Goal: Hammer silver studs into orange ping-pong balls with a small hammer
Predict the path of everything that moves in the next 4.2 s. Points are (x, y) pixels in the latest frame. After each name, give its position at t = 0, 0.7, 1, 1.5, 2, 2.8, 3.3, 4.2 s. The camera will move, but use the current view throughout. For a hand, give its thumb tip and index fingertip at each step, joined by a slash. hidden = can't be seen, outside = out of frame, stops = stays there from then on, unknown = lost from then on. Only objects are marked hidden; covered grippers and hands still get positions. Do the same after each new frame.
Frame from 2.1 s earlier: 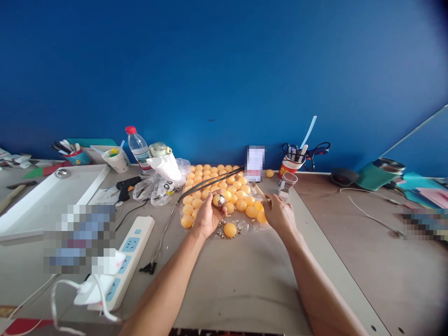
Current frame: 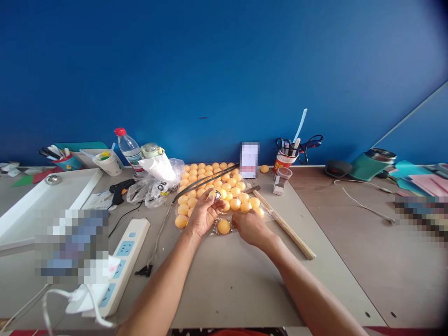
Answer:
silver-studded orange ping-pong ball: (215, 196) (211, 199) (213, 198) (216, 195) (218, 197) (221, 199) (222, 200) (228, 198)
left hand: (215, 197)/(215, 189) (205, 189)/(213, 195) (208, 193)/(213, 185) (212, 196)/(215, 190) (216, 198)/(219, 187) (216, 198)/(221, 193) (218, 197)/(224, 193) (226, 202)/(230, 194)
right hand: (238, 223)/(236, 227) (240, 222)/(237, 225) (242, 223)/(238, 226) (241, 220)/(239, 224) (238, 213)/(236, 215) (235, 205)/(238, 208) (235, 207)/(236, 208) (233, 206)/(235, 209)

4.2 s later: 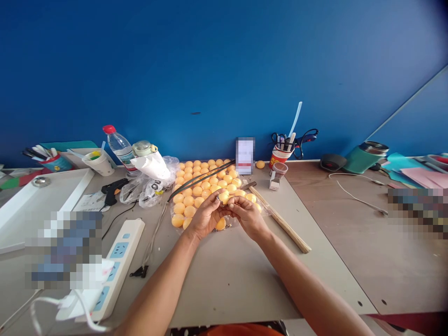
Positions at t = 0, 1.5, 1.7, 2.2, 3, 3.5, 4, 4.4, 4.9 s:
silver-studded orange ping-pong ball: (223, 196) (223, 198) (223, 198) (223, 199) (223, 196) (220, 196) (217, 194) stops
left hand: (221, 200)/(225, 191) (225, 201)/(227, 191) (225, 202)/(227, 191) (225, 202)/(227, 192) (222, 199)/(224, 191) (217, 196)/(220, 187) (213, 197)/(216, 185) stops
right hand: (228, 204)/(230, 206) (229, 204)/(232, 208) (229, 204)/(232, 207) (229, 204)/(232, 208) (231, 202)/(234, 204) (233, 201)/(236, 204) (230, 204)/(232, 205) (234, 214)/(230, 217) (234, 213)/(229, 215)

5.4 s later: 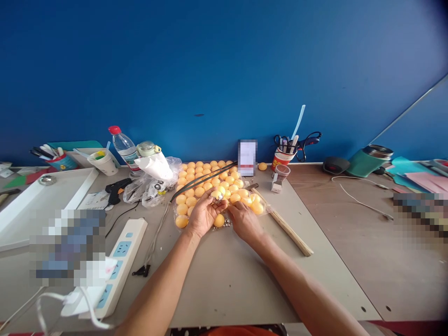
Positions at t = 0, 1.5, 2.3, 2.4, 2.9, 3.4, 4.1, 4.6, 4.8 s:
small wooden-handled hammer: (272, 212) (272, 212) (272, 212) (272, 212) (272, 212) (272, 212) (272, 212) (260, 196) (262, 191)
silver-studded orange ping-pong ball: (217, 195) (225, 196) (225, 199) (225, 199) (225, 199) (226, 199) (210, 193) (209, 196) (207, 195)
left hand: (215, 196)/(216, 185) (225, 202)/(225, 191) (227, 204)/(226, 192) (227, 204)/(226, 192) (228, 203)/(227, 192) (228, 203)/(227, 192) (210, 193)/(210, 183) (207, 193)/(211, 187) (204, 191)/(211, 189)
right hand: (231, 211)/(228, 212) (231, 203)/(231, 205) (231, 204)/(232, 206) (231, 203)/(232, 206) (231, 204)/(232, 206) (231, 202)/(237, 202) (264, 191)/(264, 187) (264, 203)/(262, 202) (267, 198)/(265, 198)

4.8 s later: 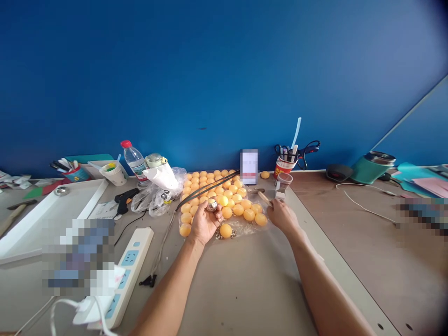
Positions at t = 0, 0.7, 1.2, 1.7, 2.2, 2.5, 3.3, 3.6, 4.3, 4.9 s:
small wooden-handled hammer: (265, 200) (232, 213) (231, 213) (229, 216) (234, 210) (233, 210) (233, 210) (231, 212) (237, 207) (236, 207)
silver-studded orange ping-pong ball: (212, 204) (209, 207) (210, 207) (209, 208) (210, 209) (210, 211) stops
left hand: (209, 201)/(216, 199) (201, 196)/(213, 207) (199, 196)/(213, 209) (201, 196)/(213, 209) (205, 198)/(211, 201) (204, 196)/(213, 204) (200, 197)/(212, 204) (200, 196)/(212, 204) (203, 197)/(214, 205) (203, 198)/(213, 205)
right hand: (272, 207)/(269, 207) (237, 218)/(236, 223) (236, 218)/(234, 223) (236, 219)/(236, 226) (239, 215)/(240, 224) (238, 216)/(241, 224) (239, 215)/(244, 226) (237, 216)/(243, 226) (239, 213)/(244, 222) (237, 213)/(242, 222)

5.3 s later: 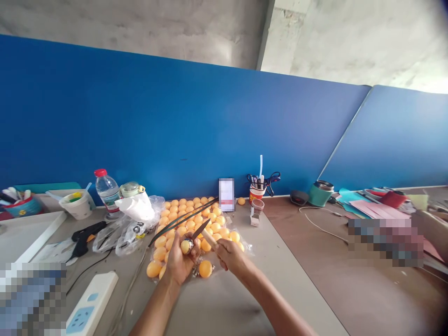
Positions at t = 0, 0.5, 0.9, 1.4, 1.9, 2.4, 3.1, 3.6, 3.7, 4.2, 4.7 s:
silver-studded orange ping-pong ball: (186, 246) (185, 246) (185, 247) (185, 248) (184, 250) (183, 248) (185, 246) (189, 235) (189, 234) (189, 237) (191, 233)
left hand: (184, 230)/(192, 237) (184, 230)/(191, 234) (184, 231)/(192, 234) (184, 231)/(192, 233) (181, 230)/(191, 233) (181, 231)/(191, 233) (177, 231)/(189, 232) (187, 232)/(189, 228) (188, 233)/(188, 228) (185, 230)/(191, 223) (194, 237)/(191, 221)
right hand: (214, 245)/(218, 255) (215, 244)/(217, 253) (214, 245)/(216, 255) (215, 242)/(218, 253) (212, 246)/(216, 257) (215, 243)/(216, 254) (219, 238)/(220, 249) (217, 246)/(221, 257) (216, 249)/(219, 259) (217, 244)/(220, 256) (218, 245)/(219, 256)

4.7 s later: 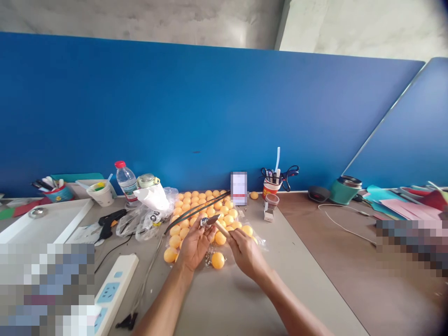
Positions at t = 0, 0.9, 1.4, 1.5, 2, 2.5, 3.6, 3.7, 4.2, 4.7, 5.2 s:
silver-studded orange ping-pong ball: (204, 223) (204, 224) (203, 226) (204, 226) (205, 227) (202, 226) (203, 231) (204, 236) (202, 232) stops
left hand: (207, 227)/(204, 212) (209, 226)/(206, 219) (207, 225)/(205, 216) (207, 225)/(206, 216) (208, 225)/(207, 217) (200, 221)/(202, 223) (199, 217)/(206, 226) (200, 218)/(206, 227) (198, 218)/(206, 225) (200, 218)/(207, 227) (196, 218)/(206, 226)

